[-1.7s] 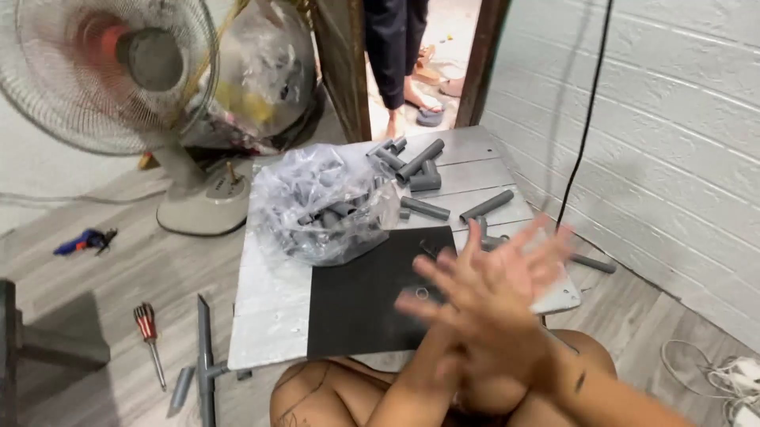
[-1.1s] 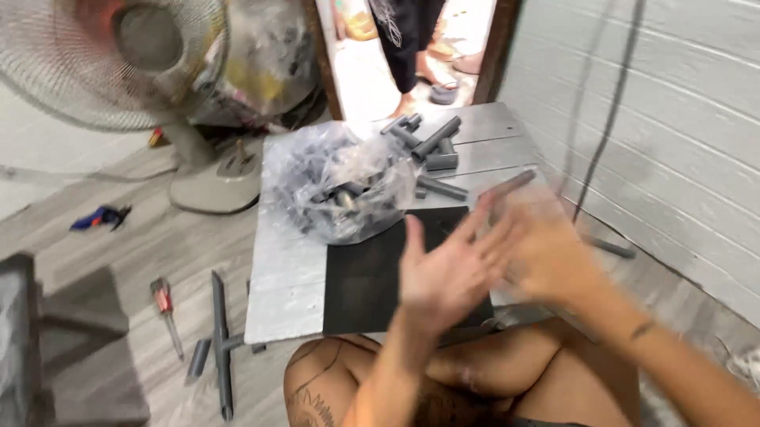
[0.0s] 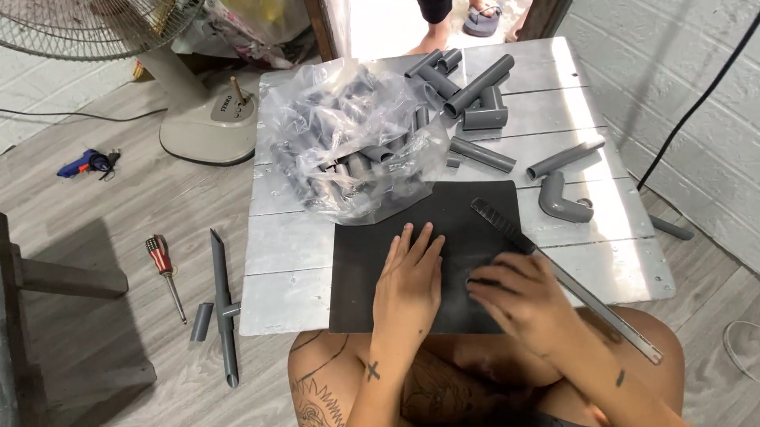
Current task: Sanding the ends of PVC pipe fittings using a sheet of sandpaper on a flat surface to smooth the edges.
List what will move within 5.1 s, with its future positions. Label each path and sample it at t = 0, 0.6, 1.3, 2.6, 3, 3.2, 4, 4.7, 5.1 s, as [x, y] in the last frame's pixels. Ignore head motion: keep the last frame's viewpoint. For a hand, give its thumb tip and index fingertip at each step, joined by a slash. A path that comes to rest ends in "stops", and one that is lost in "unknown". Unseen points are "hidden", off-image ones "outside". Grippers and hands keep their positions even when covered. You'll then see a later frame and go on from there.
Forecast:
small gray PVC ring: hidden hidden [502, 271] [554, 337] [555, 342] [560, 346] [551, 369] [552, 365] [556, 364]
left hand: [436, 261]/[440, 238] [434, 258]/[437, 239] [439, 262]/[443, 244] [521, 337]/[512, 320] [513, 333]/[513, 327] [516, 330]/[518, 324] [503, 348]/[506, 351] [520, 356]/[505, 359] [507, 348]/[499, 348]
right hand: [476, 291]/[472, 287] [488, 271]/[467, 268] [508, 280]/[497, 271] [526, 342]/[520, 327] [516, 343]/[515, 338] [513, 349]/[516, 333] [503, 370]/[505, 346] [502, 369]/[505, 351] [514, 365]/[507, 348]

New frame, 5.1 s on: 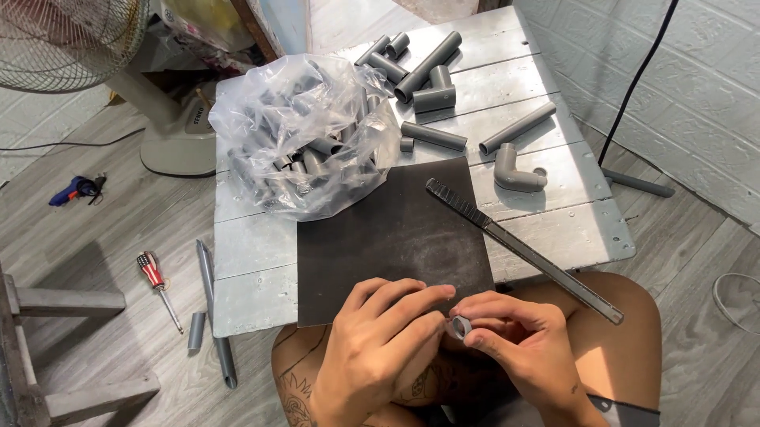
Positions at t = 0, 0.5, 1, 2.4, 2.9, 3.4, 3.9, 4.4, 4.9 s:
left hand: [441, 319]/[438, 321] [339, 294]/[355, 282] [443, 315]/[441, 308] [379, 263]/[383, 228] stops
right hand: [467, 337]/[463, 320] [472, 317]/[456, 303] [461, 324]/[453, 313] [436, 274]/[418, 263] [434, 252]/[424, 243] [450, 267]/[439, 255] [453, 263]/[443, 256] [445, 283]/[436, 271] [441, 299]/[422, 290]

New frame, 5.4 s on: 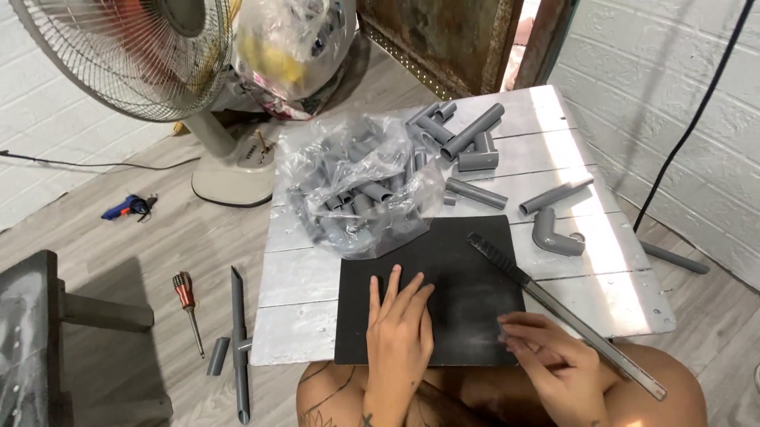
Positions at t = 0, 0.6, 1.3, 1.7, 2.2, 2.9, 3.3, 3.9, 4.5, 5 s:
small gray PVC ring: [503, 338] [525, 375] hidden hidden hidden hidden hidden hidden hidden hidden
left hand: [424, 306]/[435, 287] [528, 389]/[528, 380] [457, 314]/[461, 304] [451, 295]/[449, 270] [448, 296]/[448, 271] [436, 304]/[447, 270] [437, 304]/[447, 272] [440, 301]/[447, 271] stops
right hand: [511, 336]/[502, 336] [524, 382]/[528, 370] [503, 339]/[492, 324] [494, 318]/[483, 301] [491, 324]/[480, 310] [474, 334]/[462, 320] [496, 336]/[485, 320] [497, 335]/[481, 320] [507, 347]/[489, 331] [500, 339]/[492, 317]

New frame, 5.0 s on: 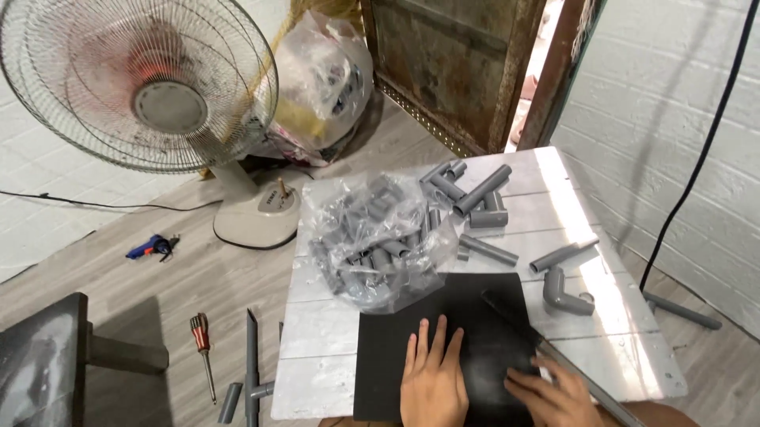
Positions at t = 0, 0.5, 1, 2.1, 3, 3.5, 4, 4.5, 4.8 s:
small gray PVC ring: hidden hidden [487, 350] hidden hidden hidden [498, 376] [500, 377] [503, 381]
left hand: [456, 356]/[462, 329] [451, 355]/[460, 330] [456, 354]/[460, 322] [445, 372]/[460, 328] [462, 343]/[472, 328] [507, 371]/[519, 352] [506, 375]/[504, 357] [510, 380]/[505, 358] [504, 384]/[506, 362]
right hand: [512, 400]/[503, 376] [517, 376]/[504, 362] [507, 370]/[494, 341] outside/[484, 377] [508, 366]/[496, 358] [504, 377]/[505, 375] [502, 384]/[501, 376] [504, 385]/[500, 381] [506, 390]/[502, 385]

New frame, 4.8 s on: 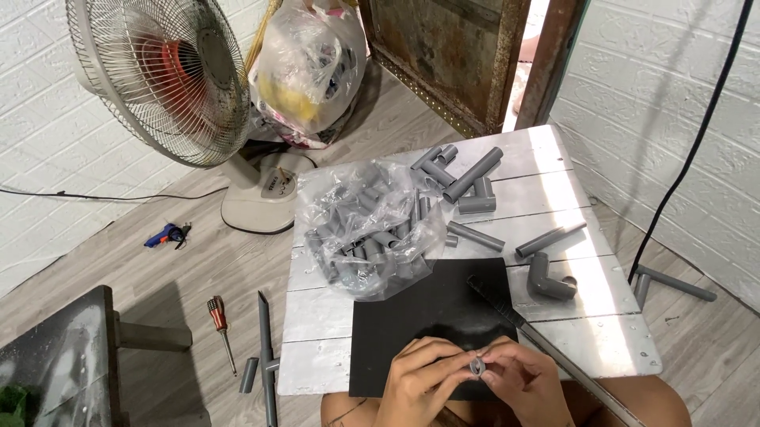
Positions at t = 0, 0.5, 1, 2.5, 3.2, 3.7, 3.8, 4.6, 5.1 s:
small gray PVC ring: [477, 366] [476, 364] [488, 350] [492, 341] [497, 355] [484, 357] [482, 360] stops
left hand: [475, 372]/[477, 353] [473, 364]/[472, 358] [438, 345]/[452, 336] unknown
right hand: [484, 372]/[481, 367] [486, 371]/[486, 369] [493, 361]/[499, 360] [495, 353]/[501, 350] [504, 365]/[509, 356] [493, 366]/[489, 356] [489, 367]/[485, 357] [491, 371]/[492, 358] [491, 376]/[490, 370]

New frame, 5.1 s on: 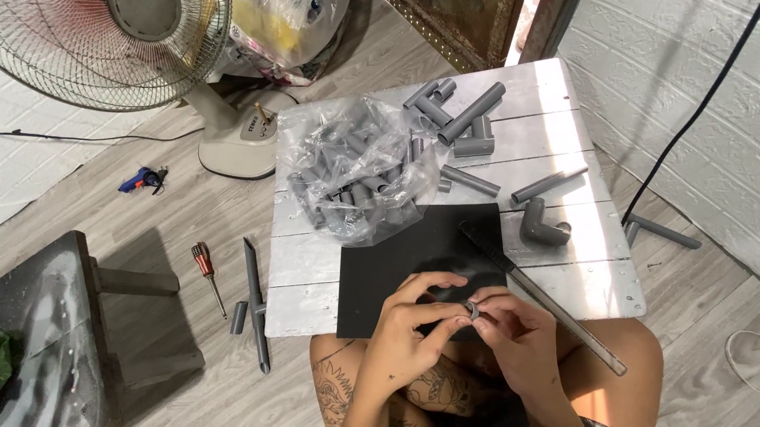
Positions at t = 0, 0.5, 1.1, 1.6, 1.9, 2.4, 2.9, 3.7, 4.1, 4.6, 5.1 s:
small gray PVC ring: [471, 310] [472, 314] [466, 325] [464, 331] [465, 335] [462, 337] [464, 337] [463, 340] [458, 316] [469, 302] hidden
left hand: [465, 314]/[476, 313] [442, 303]/[463, 292] [456, 323]/[461, 321] [455, 329]/[459, 327] [458, 326]/[465, 325] [456, 324]/[462, 326] [462, 326]/[467, 325] [452, 338]/[455, 334] [428, 311]/[436, 308] [420, 293]/[423, 271] [425, 290]/[426, 266]
right hand: [477, 320]/[477, 314] [478, 322]/[483, 310] [477, 331]/[476, 324] [474, 334]/[470, 327] [471, 341]/[471, 334] [474, 341]/[475, 327] [479, 341]/[472, 334] [476, 345]/[469, 337] [461, 325]/[459, 323] [485, 319]/[484, 294] [454, 363]/[453, 307]

